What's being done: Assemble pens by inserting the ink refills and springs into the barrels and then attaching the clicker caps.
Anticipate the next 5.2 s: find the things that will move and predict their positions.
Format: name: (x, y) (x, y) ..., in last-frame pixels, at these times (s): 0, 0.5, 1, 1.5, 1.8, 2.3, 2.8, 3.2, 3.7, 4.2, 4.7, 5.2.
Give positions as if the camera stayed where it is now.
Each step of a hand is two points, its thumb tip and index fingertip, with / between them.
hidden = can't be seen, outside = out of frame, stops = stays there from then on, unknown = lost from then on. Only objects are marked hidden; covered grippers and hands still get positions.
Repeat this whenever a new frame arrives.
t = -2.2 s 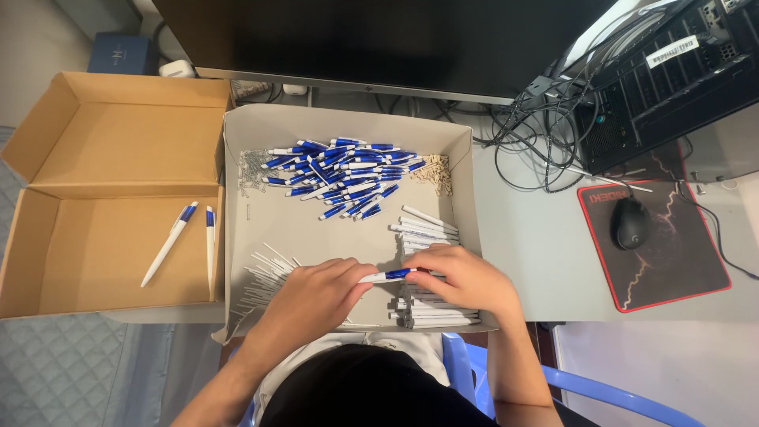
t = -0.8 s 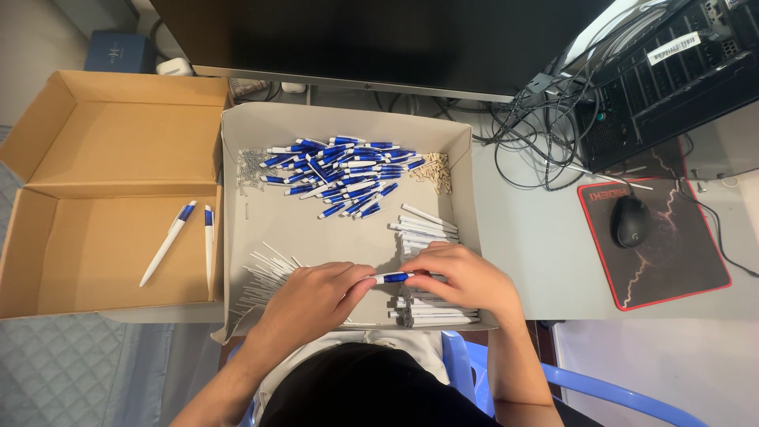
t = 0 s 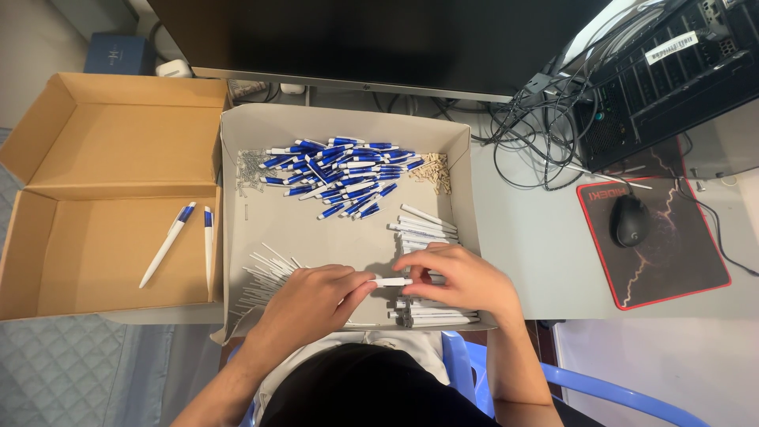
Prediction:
left hand: (367, 287)/(372, 289) (365, 283)/(369, 285) (366, 292)/(375, 284) (368, 290)/(369, 291) (366, 286)/(368, 289) (369, 299)/(373, 286) (372, 292)/(370, 291) (364, 283)/(382, 260) (369, 300)/(378, 282) (371, 295)/(372, 287) (368, 287)/(378, 262) (379, 306)/(373, 272)
right hand: (405, 288)/(393, 270) (405, 286)/(396, 282) (405, 281)/(420, 298) (404, 291)/(390, 271) (402, 285)/(387, 277) (404, 284)/(414, 298) (404, 291)/(390, 271) (404, 288)/(389, 280) (403, 288)/(414, 302) (404, 287)/(396, 281) stops

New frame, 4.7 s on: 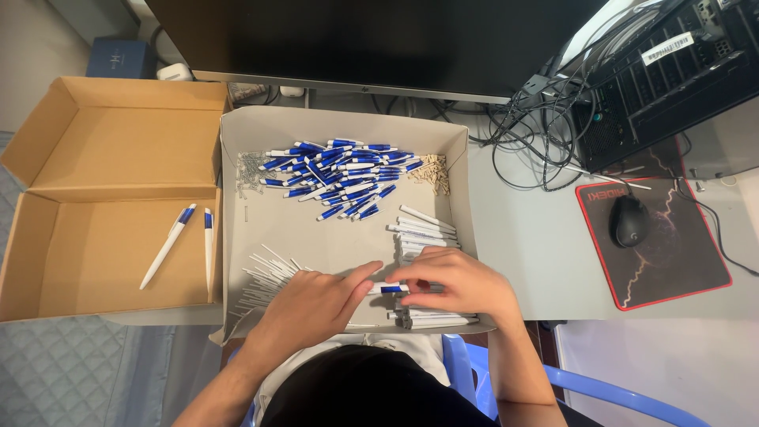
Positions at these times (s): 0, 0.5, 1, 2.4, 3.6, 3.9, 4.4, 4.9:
white pen with blue cap: (365, 288) (367, 289) (369, 289) (181, 253) (167, 247) stops
thin white ink refill: hidden hidden hidden (324, 286) (328, 287) (317, 267) (343, 229) (353, 245)
left hand: (367, 288)/(377, 263) (379, 307)/(373, 274) (368, 299)/(372, 287) (188, 260)/(181, 248) (312, 276)/(300, 278) (318, 261)/(313, 254) (330, 238)/(323, 235) (231, 205)/(238, 212)
right hand: (401, 302)/(390, 284) (404, 292)/(393, 287) (402, 284)/(415, 299) (400, 283)/(397, 283) (398, 272)/(392, 274) (398, 264)/(388, 262) (357, 227)/(334, 224) (356, 249)/(355, 251)

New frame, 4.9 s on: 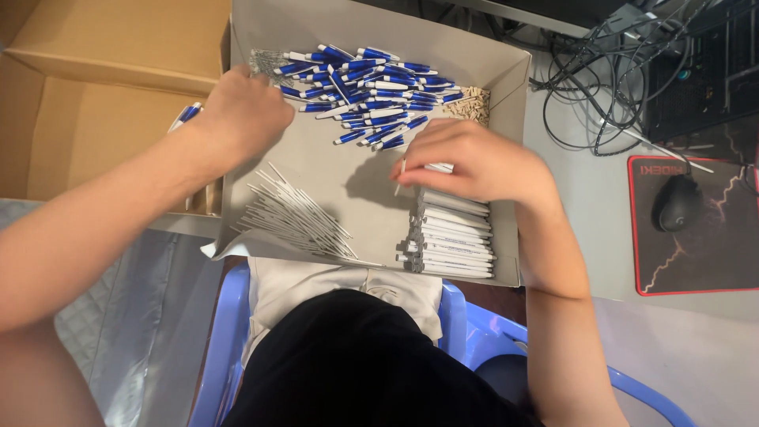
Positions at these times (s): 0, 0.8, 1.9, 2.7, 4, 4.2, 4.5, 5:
thin white ink refill: (401, 177) (381, 186) (381, 159) (451, 123) (517, 138) (484, 151) (460, 161) (427, 169)
small metal spring: hidden hidden (374, 145) (445, 101) (486, 132) (457, 145) (435, 156) hidden
white pen barrel: hidden hidden hidden hidden (434, 119) (412, 145) (412, 163) (414, 173)
left hand: (258, 116)/(264, 126) (262, 120)/(263, 129) (373, 154)/(376, 143) (370, 138)/(375, 139) (436, 133)/(443, 122) (414, 170)/(427, 136) (410, 191)/(425, 150) (417, 192)/(420, 166)
right hand: (402, 183)/(397, 186) (378, 184)/(375, 192) (377, 163)/(383, 175) (445, 119)/(436, 137) (498, 135)/(517, 135) (471, 149)/(482, 161) (451, 157)/(463, 168) (435, 178)/(419, 163)

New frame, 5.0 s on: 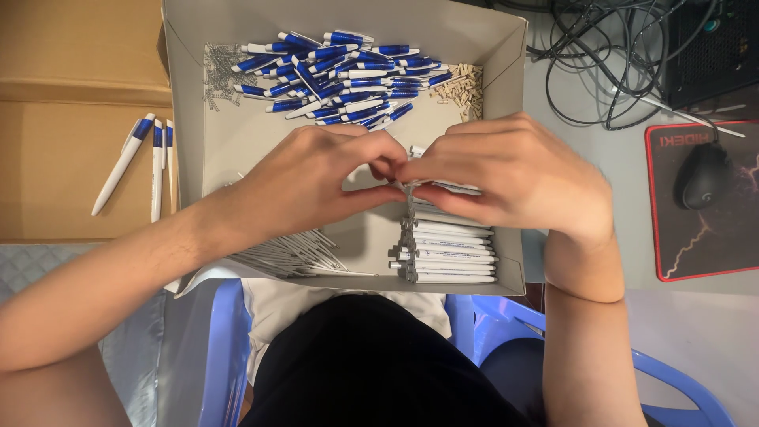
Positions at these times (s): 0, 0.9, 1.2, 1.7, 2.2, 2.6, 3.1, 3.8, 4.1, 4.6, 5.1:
white pen barrel: (395, 180) (391, 176) (383, 178) (385, 188) (383, 187) (380, 188) (383, 197) (369, 197) stops
small beige clicker insert: hidden hidden hidden hidden hidden (419, 136) (384, 195) hidden hidden hidden hidden
blue and white clicker cap: hidden (320, 133) (320, 133) (320, 133) (320, 133) (320, 133) (320, 133) (320, 133) (320, 133) (329, 141) (325, 150)
left hand: (400, 200)/(400, 173) (392, 195)/(403, 170) (384, 191)/(373, 183) (381, 191)/(369, 185) (383, 189)/(371, 184) (381, 201)/(368, 192) (382, 208)/(367, 205) (330, 178)/(334, 168) (315, 144)/(300, 139) (327, 144)/(320, 135) (307, 138)/(315, 137)
right hand: (417, 187)/(398, 172) (455, 113)/(434, 125) (465, 90)/(485, 120) (470, 114)/(488, 119) (474, 115)/(477, 122) (424, 144)/(434, 145) (394, 199)/(390, 197) (384, 197)/(378, 191) (389, 195)/(372, 186) (388, 194)/(372, 184) (383, 190)/(362, 172)

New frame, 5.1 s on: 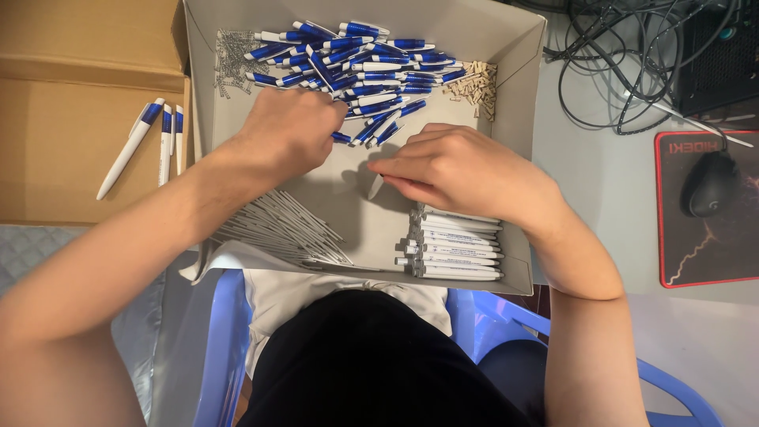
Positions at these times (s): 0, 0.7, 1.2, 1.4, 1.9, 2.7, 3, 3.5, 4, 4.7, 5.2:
white pen barrel: (377, 184) (371, 194) (373, 196) (372, 195) (379, 196) (393, 187) (400, 183) (427, 178) (423, 184) (404, 159) (397, 170)
blue and white clicker cap: (337, 138) (341, 170) (368, 192) (365, 190) (370, 196) hidden hidden (335, 178) (354, 182) (304, 159) (333, 156)
left hand: (314, 128)/(322, 128) (346, 164)/(366, 160) (361, 191)/(370, 189) (342, 190)/(367, 186) (320, 189)/(359, 196) (335, 187)/(350, 213) (334, 193)/(362, 178) (357, 196)/(372, 177) (369, 200)/(370, 182) (341, 171)/(354, 152) (351, 180)/(352, 155)
right hand: (390, 182)/(369, 164) (384, 203)/(361, 189) (380, 205)/(405, 199) (379, 205)/(413, 198) (381, 205)/(412, 200) (385, 218)/(418, 208) (380, 196)/(374, 187) (403, 185)/(405, 176) (393, 189)/(409, 184) (430, 189)/(419, 147) (426, 180)/(414, 171)

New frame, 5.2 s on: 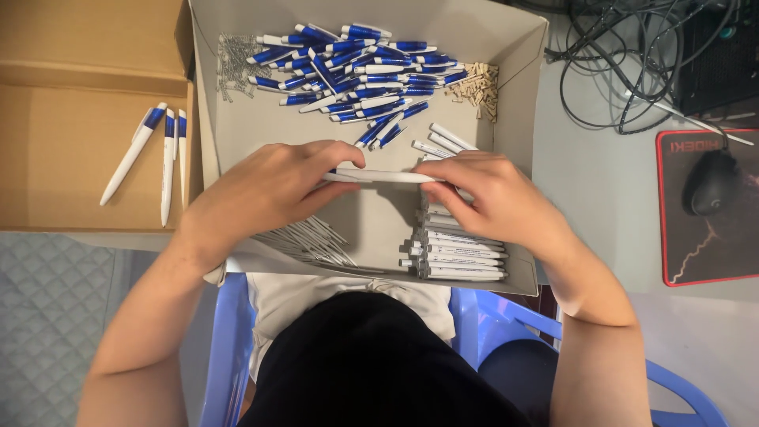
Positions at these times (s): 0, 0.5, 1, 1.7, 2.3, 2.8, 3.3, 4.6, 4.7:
white pen barrel: (397, 177) (393, 184) (400, 179) (399, 175) (414, 175) (412, 176) (417, 176) (414, 186) (411, 186)
blue and white clicker cap: (336, 174) (334, 182) hidden hidden (350, 181) (351, 176) (353, 174) (354, 182) (354, 182)
left hand: (352, 187)/(353, 161) (361, 194)/(358, 180) (355, 180)/(349, 186) (367, 183)/(355, 185) (370, 199)/(374, 178) (369, 191)/(376, 170) (371, 187)/(373, 175) (373, 202)/(374, 185) (373, 195)/(376, 186)
right hand: (427, 186)/(415, 177) (429, 184)/(416, 192) (424, 193)/(416, 172) (429, 173)/(421, 176) (448, 173)/(430, 169) (449, 170)/(449, 188) (445, 179)/(436, 174) (441, 186)/(442, 199) (440, 185)/(450, 202)

